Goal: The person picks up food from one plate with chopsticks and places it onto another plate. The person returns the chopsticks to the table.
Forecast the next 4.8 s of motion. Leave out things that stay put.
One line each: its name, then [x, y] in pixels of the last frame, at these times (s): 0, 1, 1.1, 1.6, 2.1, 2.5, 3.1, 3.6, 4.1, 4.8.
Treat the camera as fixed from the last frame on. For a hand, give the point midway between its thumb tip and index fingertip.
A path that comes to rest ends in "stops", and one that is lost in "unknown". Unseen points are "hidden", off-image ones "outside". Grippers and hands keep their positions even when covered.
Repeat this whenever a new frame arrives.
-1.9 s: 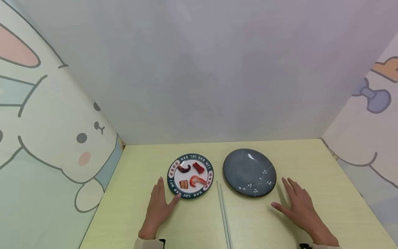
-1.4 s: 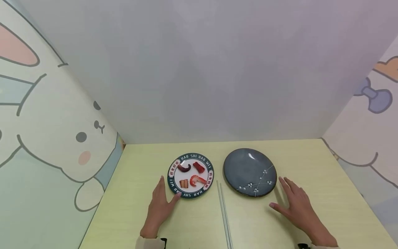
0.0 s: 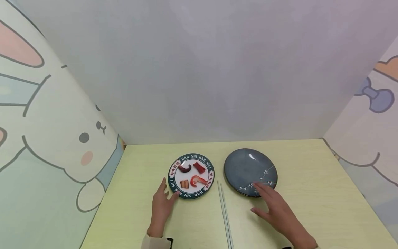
right hand: [253, 200] [238, 207] [236, 208] [233, 209] [228, 213] [226, 212] [224, 215] [222, 214] [223, 216] [221, 220]

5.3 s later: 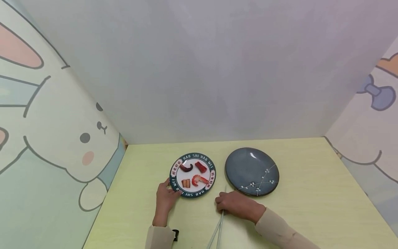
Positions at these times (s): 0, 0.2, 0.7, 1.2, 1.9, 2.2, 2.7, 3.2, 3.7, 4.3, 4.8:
pair of pale chopsticks: [220, 223] [219, 222] [215, 222] [213, 217] [215, 197] [220, 192] [229, 188] [236, 188] [245, 192] [251, 195] [251, 195]
right hand: [223, 218] [222, 219] [220, 217] [221, 213] [223, 203] [226, 203] [228, 200] [230, 197] [229, 199] [231, 194] [235, 193]

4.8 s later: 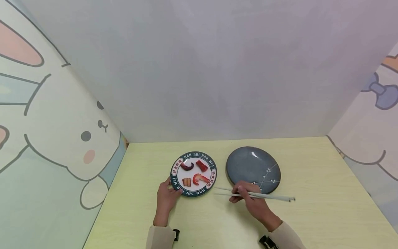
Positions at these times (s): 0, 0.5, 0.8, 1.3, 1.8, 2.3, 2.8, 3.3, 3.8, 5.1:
pair of pale chopsticks: [252, 194] [251, 195] [254, 192] [251, 193] [255, 193] [253, 192] [248, 193] [242, 191] [234, 189] [223, 186]
right hand: [236, 193] [232, 192] [234, 193] [232, 190] [234, 191] [233, 190] [227, 190] [220, 188] [214, 187] [204, 182]

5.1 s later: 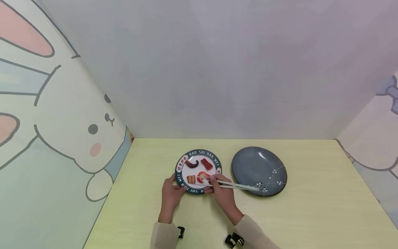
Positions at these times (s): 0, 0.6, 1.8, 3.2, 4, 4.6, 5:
pair of pale chopsticks: [228, 185] [223, 186] [214, 183] [211, 181] [212, 181] [214, 180] [217, 181]
right hand: [209, 180] [205, 181] [198, 179] [197, 177] [197, 177] [199, 176] [202, 176]

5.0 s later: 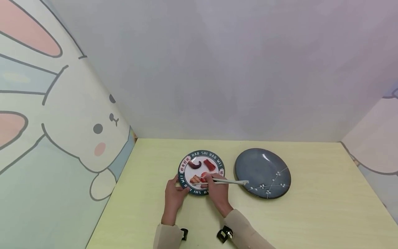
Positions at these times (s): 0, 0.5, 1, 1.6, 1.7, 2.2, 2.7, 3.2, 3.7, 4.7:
pair of pale chopsticks: [220, 182] [222, 182] [224, 182] [230, 182] [232, 182] [237, 183] [243, 182] [249, 183] [257, 184] [272, 185]
striped pork belly piece: [195, 180] [195, 179] [196, 178] [201, 176] [202, 176] [208, 175] [212, 173] [217, 171] [225, 170] [239, 168]
right hand: [205, 177] [207, 177] [208, 177] [215, 175] [216, 175] [222, 175] [228, 174] [235, 173] [243, 173] [258, 173]

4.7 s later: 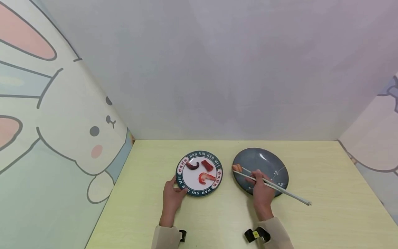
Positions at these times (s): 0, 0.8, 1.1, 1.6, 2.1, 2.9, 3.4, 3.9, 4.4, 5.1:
pair of pale chopsticks: [269, 185] [281, 184] [285, 184] [293, 183] [298, 182] stops
striped pork belly piece: [237, 168] [249, 166] [252, 166] [260, 163] [265, 164] [269, 165] stops
right hand: [256, 173] [268, 171] [272, 171] [280, 169] [286, 168] [288, 168] [287, 168] stops

